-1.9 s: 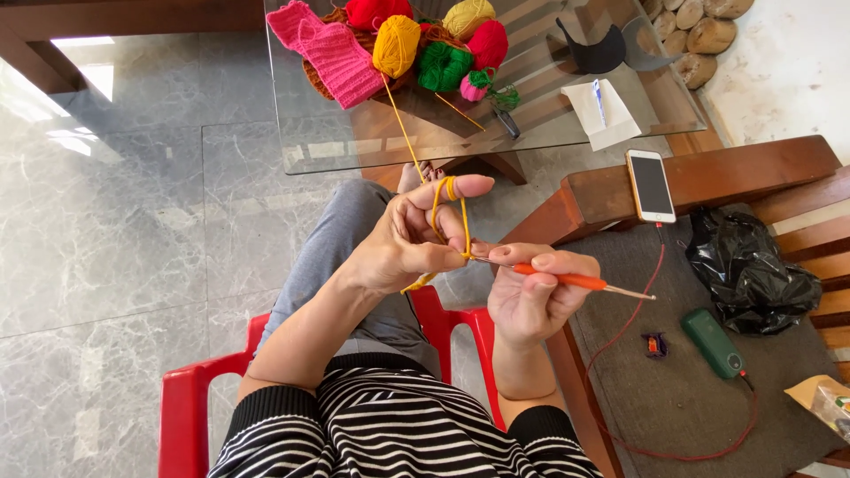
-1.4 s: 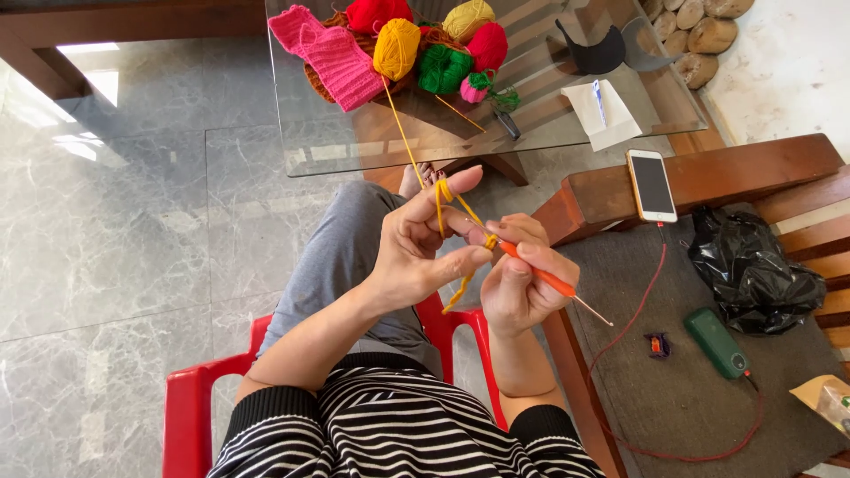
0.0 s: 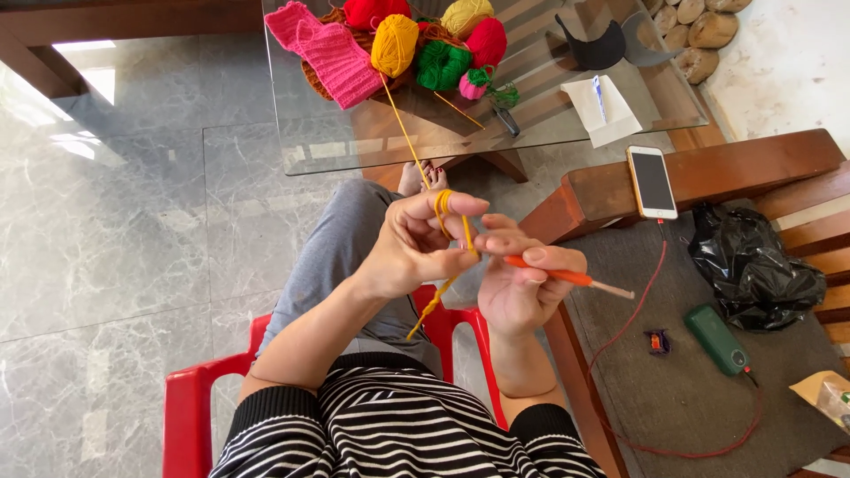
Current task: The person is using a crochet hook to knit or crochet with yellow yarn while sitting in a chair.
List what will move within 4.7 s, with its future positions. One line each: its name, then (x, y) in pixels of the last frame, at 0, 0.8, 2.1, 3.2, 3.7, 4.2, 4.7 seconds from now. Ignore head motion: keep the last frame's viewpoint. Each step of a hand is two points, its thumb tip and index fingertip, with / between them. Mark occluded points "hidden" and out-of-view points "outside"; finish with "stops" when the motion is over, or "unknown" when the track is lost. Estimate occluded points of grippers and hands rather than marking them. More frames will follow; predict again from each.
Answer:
orange-handled crochet hook: (555, 274) (509, 282) (553, 268) (496, 283) (542, 283) (564, 273) (534, 285)
yellow yarn strand with crocheted chain: (470, 255) (481, 235) (462, 267) (480, 241) (467, 245) (466, 254) (478, 242)
left hand: (472, 266)/(477, 205) (491, 250)/(484, 183) (470, 267)/(468, 243) (482, 244)/(441, 133) (472, 258)/(452, 141) (468, 261)/(469, 167) (490, 260)/(469, 168)
right hand: (540, 277)/(533, 261) (483, 260)/(500, 259) (540, 282)/(531, 266) (474, 266)/(487, 267) (523, 285)/(529, 268) (546, 279)/(541, 263) (508, 286)/(514, 266)

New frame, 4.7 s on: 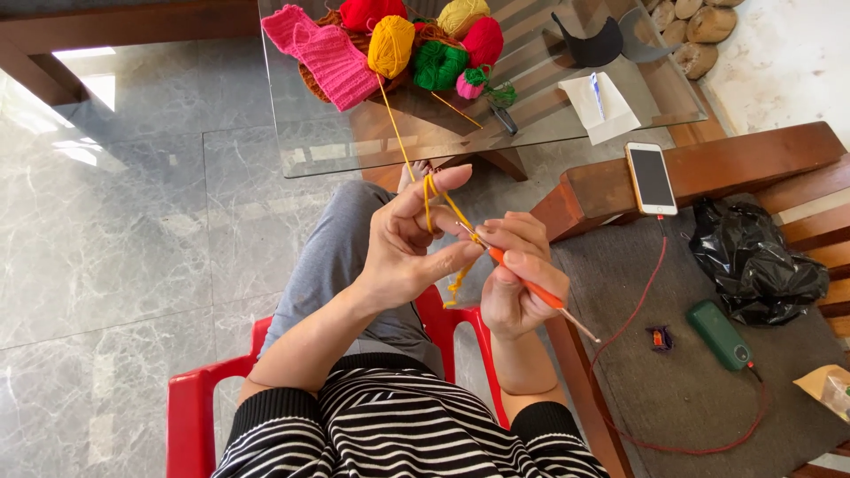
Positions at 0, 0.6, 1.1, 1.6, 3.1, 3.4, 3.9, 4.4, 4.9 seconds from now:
orange-handled crochet hook: (529, 281) (525, 283) (558, 278) (555, 289) (531, 284) (548, 282) (550, 256) (603, 236) (591, 182)
yellow yarn strand with crocheted chain: (473, 240) (471, 248) (460, 254) (456, 253) (463, 240) (459, 243) (466, 243) (537, 255) (540, 210)
left hand: (485, 257)/(463, 166) (472, 260)/(455, 158) (458, 261)/(464, 184) (452, 257)/(461, 194) (465, 248)/(462, 182) (458, 248)/(463, 200) (479, 249)/(473, 225) (467, 204)/(464, 198) (424, 147)/(454, 121)
right hand: (503, 284)/(509, 263) (507, 286)/(509, 267) (540, 281)/(538, 267) (540, 291)/(536, 277) (510, 287)/(513, 268) (529, 282)/(530, 267) (534, 262)/(529, 246) (611, 246)/(592, 231) (605, 187)/(584, 177)

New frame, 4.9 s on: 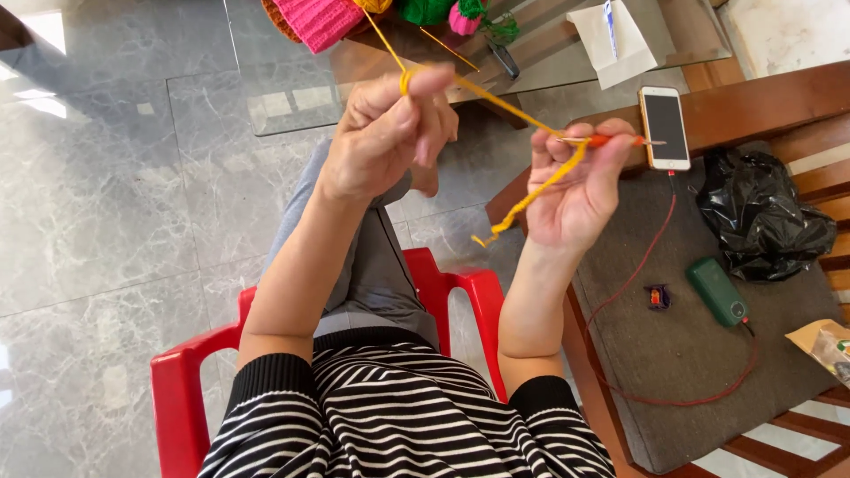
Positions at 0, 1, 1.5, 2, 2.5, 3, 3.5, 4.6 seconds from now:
orange-handled crochet hook: (611, 141) (782, 257) (794, 269) (772, 257) (530, 177) (524, 167) (527, 166) (559, 191)
yellow yarn strand with crocheted chain: (551, 179) (679, 255) (695, 263) (669, 257) (468, 213) (467, 209) (470, 209) (498, 240)
golden yellow yarn ball: (373, 4) outside stops
right hand: (626, 147)/(603, 136) (808, 254)/(806, 244) (813, 269)/(815, 258) (799, 258)/(789, 260) (525, 180)/(517, 172) (517, 172)/(506, 165) (521, 170)/(511, 162) (566, 201)/(545, 194)

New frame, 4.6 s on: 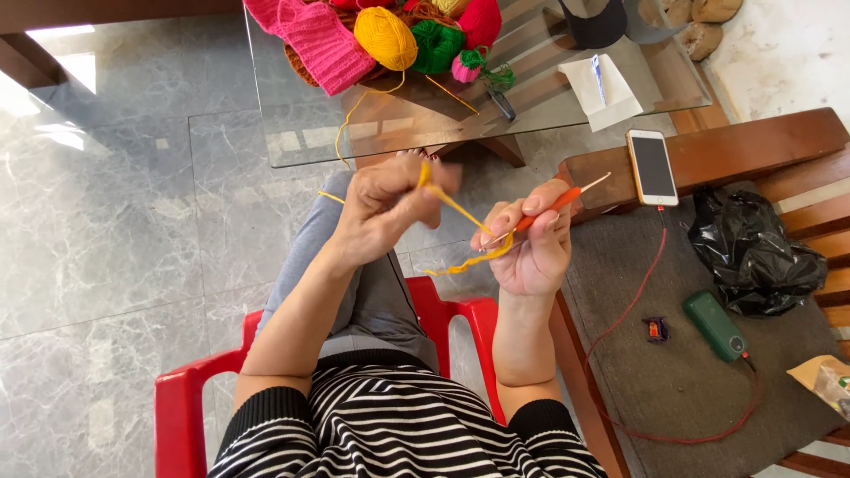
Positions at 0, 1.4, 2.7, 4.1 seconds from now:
orange-handled crochet hook: (546, 210) (544, 241) (538, 272) (498, 282)
yellow yarn strand with crocheted chain: (491, 251) (472, 238) (456, 240) (482, 243)
left hand: (445, 189)/(449, 190) (482, 246)/(434, 129) (457, 256)/(433, 141) (485, 254)/(469, 165)
right hand: (551, 218)/(533, 212) (524, 242)/(521, 231) (518, 277)/(523, 259) (477, 251)/(495, 269)

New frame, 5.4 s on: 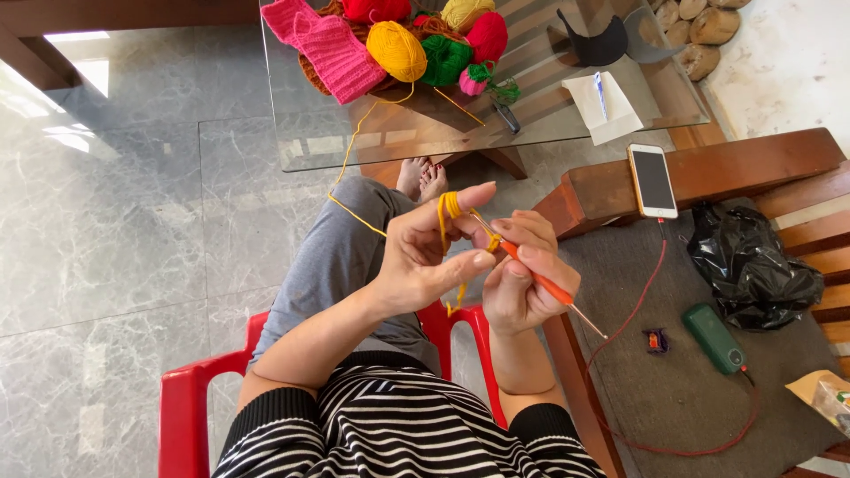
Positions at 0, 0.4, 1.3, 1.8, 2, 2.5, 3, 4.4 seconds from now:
orange-handled crochet hook: (538, 274) (520, 281) (556, 296) (556, 274) (536, 279) (614, 284) (569, 261) (508, 300)
yellow yarn strand with crocheted chain: (489, 246) (491, 247) (471, 253) (465, 258) (485, 257) (530, 315) (501, 284) (483, 250)
left hand: (493, 263)/(486, 189) (498, 263)/(484, 177) (465, 265)/(471, 214) (474, 259)/(473, 224) (489, 272)/(490, 217) (481, 239)/(461, 243) (466, 273)/(469, 140) (488, 261)/(410, 140)
right hand: (517, 278)/(524, 260) (492, 266)/(516, 272) (541, 296)/(545, 279) (547, 286)/(539, 269) (516, 286)/(518, 266) (629, 296)/(606, 288) (567, 272)/(549, 262) (491, 280)/(499, 279)

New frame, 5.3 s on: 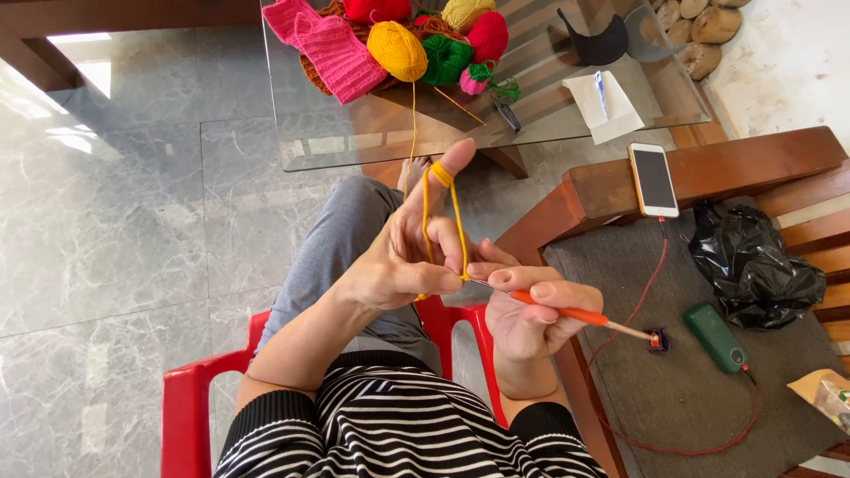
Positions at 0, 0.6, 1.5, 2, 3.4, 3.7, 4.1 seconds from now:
orange-handled crochet hook: (560, 308) (536, 290) (555, 277) (554, 288) (495, 261) (516, 272) (542, 288)
yellow yarn strand with crocheted chain: (461, 278) (484, 258) (455, 271) (449, 254) (472, 223) (469, 240) (453, 247)
left hand: (459, 282)/(457, 148) (489, 268)/(428, 160) (450, 277)/(474, 156) (446, 257)/(474, 155) (478, 231)/(453, 144) (477, 256)/(456, 147) (453, 256)/(461, 169)
right hand: (547, 311)/(539, 297) (511, 279)/(517, 273) (543, 279)/(532, 268) (537, 288)/(535, 276) (467, 242)/(478, 236) (495, 272)/(501, 259) (525, 293)/(528, 275)

